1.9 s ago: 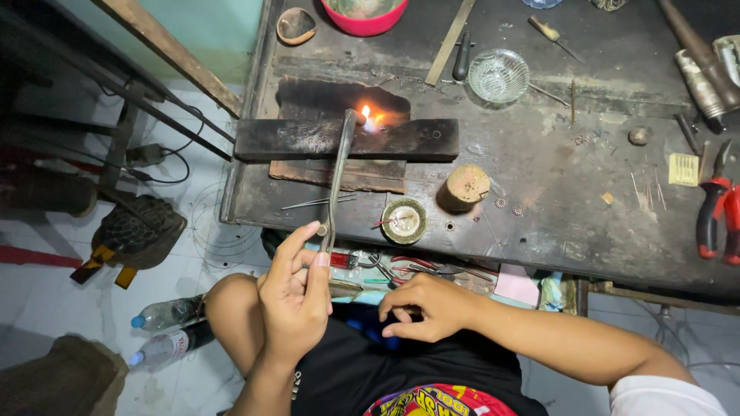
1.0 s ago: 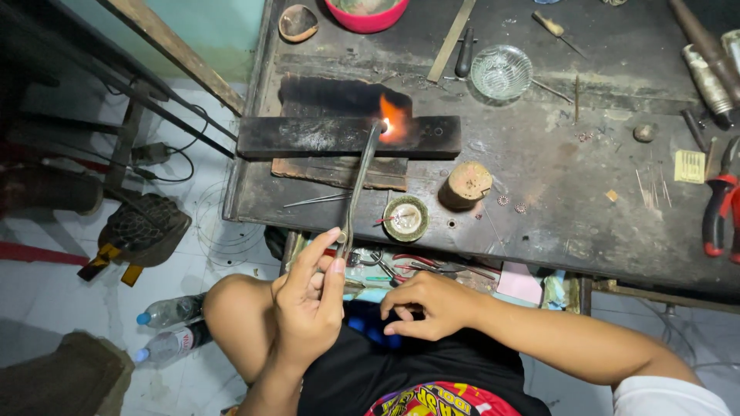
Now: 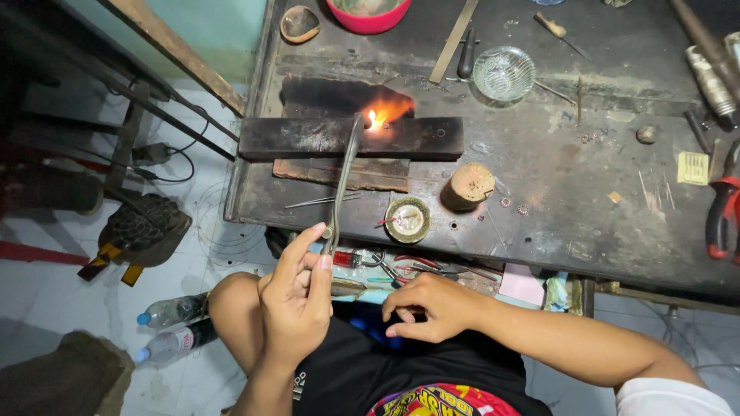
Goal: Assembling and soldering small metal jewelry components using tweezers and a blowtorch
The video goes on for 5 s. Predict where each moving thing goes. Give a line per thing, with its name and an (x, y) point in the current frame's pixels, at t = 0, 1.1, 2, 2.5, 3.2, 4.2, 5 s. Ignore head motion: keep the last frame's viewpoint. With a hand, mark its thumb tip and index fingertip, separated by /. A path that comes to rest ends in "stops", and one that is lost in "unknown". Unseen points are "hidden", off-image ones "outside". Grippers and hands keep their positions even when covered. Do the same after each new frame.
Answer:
metal blowtorch: (340, 196) (355, 193) (339, 197) (351, 194) (331, 183) (344, 191) (344, 185)

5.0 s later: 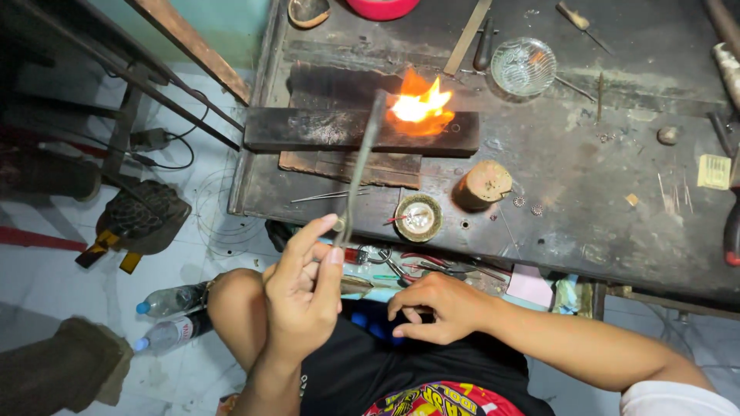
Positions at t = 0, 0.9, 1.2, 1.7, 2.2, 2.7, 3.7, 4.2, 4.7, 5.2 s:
metal blowtorch: (356, 181) (346, 187) (343, 189) (328, 188) (335, 187) (331, 183) (334, 181) (338, 180) (343, 181) (413, 203)
left hand: (335, 254)/(332, 220) (327, 257)/(322, 226) (328, 258)/(319, 227) (318, 248)/(311, 218) (322, 246)/(317, 221) (318, 240)/(315, 213) (323, 235)/(321, 208) (326, 234)/(324, 208) (330, 234)/(327, 207) (383, 262)/(401, 241)
right hand: (393, 334)/(393, 322) (392, 330)/(391, 320) (390, 330)/(388, 320) (389, 328)/(387, 317) (387, 324)/(387, 314) (388, 323)/(386, 316) (388, 324)/(386, 316) (387, 324)/(387, 316) (389, 326)/(387, 316) (392, 330)/(413, 321)

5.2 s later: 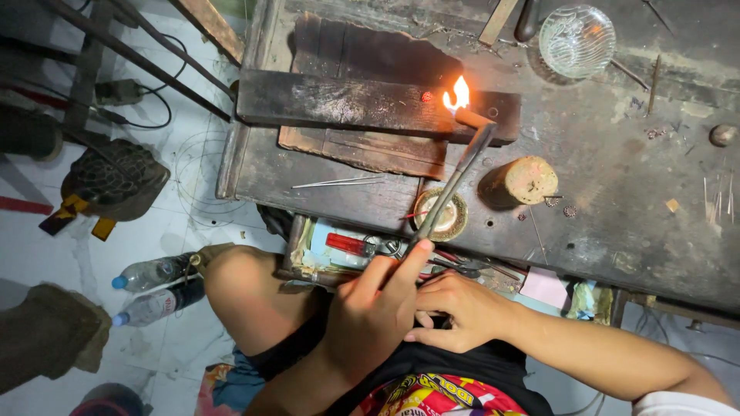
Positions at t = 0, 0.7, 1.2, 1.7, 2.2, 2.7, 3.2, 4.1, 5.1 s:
metal blowtorch: (442, 203) (449, 206) (447, 202) (495, 253) (447, 205) (447, 203) (445, 203) (440, 197) (385, 179)
left hand: (402, 269)/(426, 248) (408, 280)/(434, 253) (403, 280)/(430, 249) (448, 316)/(476, 298) (414, 282)/(435, 251) (416, 279)/(435, 250) (414, 277)/(434, 248) (415, 264)/(429, 240) (371, 244)/(368, 209)
right hand: (404, 339)/(427, 329) (412, 327)/(429, 326) (409, 332)/(428, 326) (418, 328)/(415, 322) (411, 331)/(432, 326) (409, 332)/(431, 327) (406, 335)/(430, 326) (405, 337)/(430, 327) (404, 337)/(400, 325)

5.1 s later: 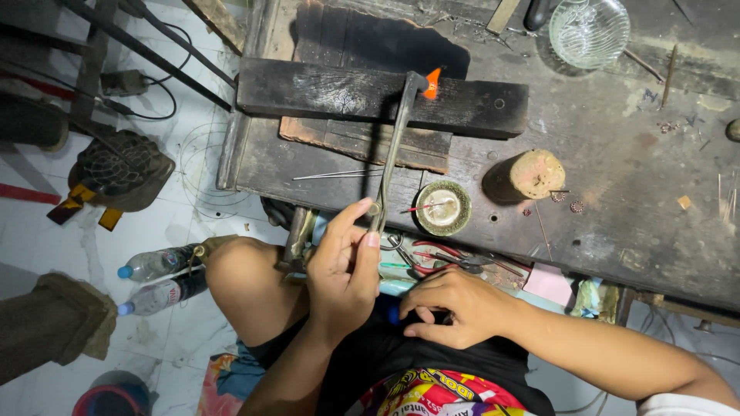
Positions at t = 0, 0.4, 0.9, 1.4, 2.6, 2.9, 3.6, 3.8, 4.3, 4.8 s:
metal blowtorch: (387, 171) (391, 174) outside (210, 8) outside stops
steel tweezers: (338, 174) (338, 174) (338, 174) (338, 174) (345, 175) (389, 102) (388, 89) stops
light blue tool drawer: (457, 261) (457, 261) (478, 280) (464, 271) (453, 312) (459, 311) (468, 318) stops
left hand: (372, 237)/(370, 202) (371, 239)/(369, 204) (61, 264)/outside (181, 68)/(202, 44) (329, 181)/(332, 181) (368, 112)/(375, 109) (367, 84)/(378, 84) (362, 87)/(379, 85) stops
right hand: (404, 332)/(401, 320) (405, 335)/(404, 324) (403, 311)/(404, 283) (397, 303)/(409, 280) (376, 382)/(395, 372) outside/(399, 367) (441, 360)/(428, 331) (440, 358)/(429, 331) stops

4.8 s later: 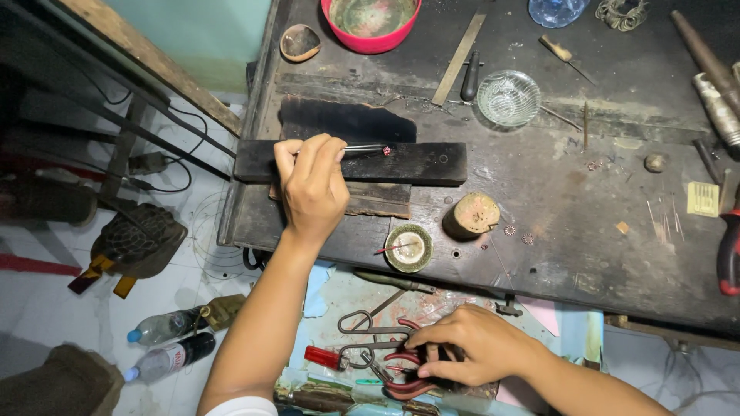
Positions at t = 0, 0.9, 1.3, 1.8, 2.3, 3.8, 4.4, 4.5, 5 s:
steel tweezers: (353, 149) (353, 151) (353, 151) (410, 195) (429, 208) (420, 219) (393, 222) (401, 229) (413, 244)
small round metal jewelry piece: (387, 150) (387, 150) (387, 151) (457, 200) (481, 218) (475, 237) (393, 248) (394, 251) (391, 256)
left hand: (329, 148)/(344, 147) (335, 154)/(345, 151) (336, 153)/(346, 152) (392, 191)/(403, 191) (410, 199)/(419, 203) (411, 209)/(415, 216) (403, 207)/(405, 220) (416, 227)/(412, 230) (427, 251)/(428, 252)

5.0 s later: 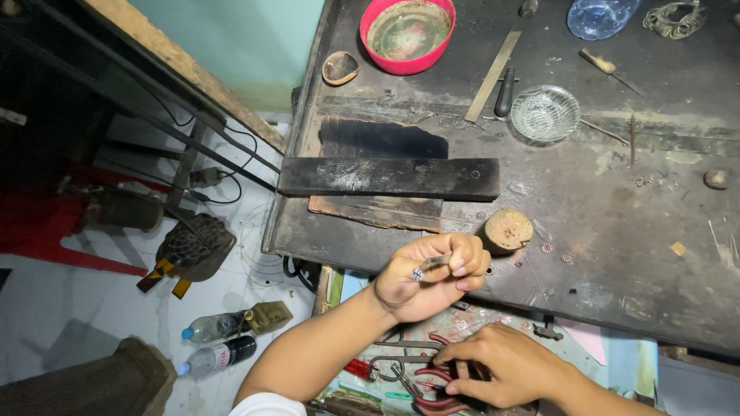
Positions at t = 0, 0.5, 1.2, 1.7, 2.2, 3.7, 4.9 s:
steel tweezers: (438, 262) (437, 264) (434, 278) (439, 237) (421, 225) (486, 319) (444, 157)
small round metal jewelry piece: (417, 274) (413, 278) (406, 291) (412, 229) (391, 196) (463, 302) (421, 169)
left hand: (449, 270)/(452, 271) (449, 274)/(452, 275) (452, 289)/(448, 289) (449, 256)/(450, 253) (434, 248)/(434, 251) (483, 337)/(498, 352) outside
right hand: (444, 388)/(436, 370) (443, 387)/(437, 369) (443, 388)/(435, 371) (449, 375)/(441, 359) (454, 369)/(451, 355) (492, 332)/(490, 326) (456, 158)/(454, 150)

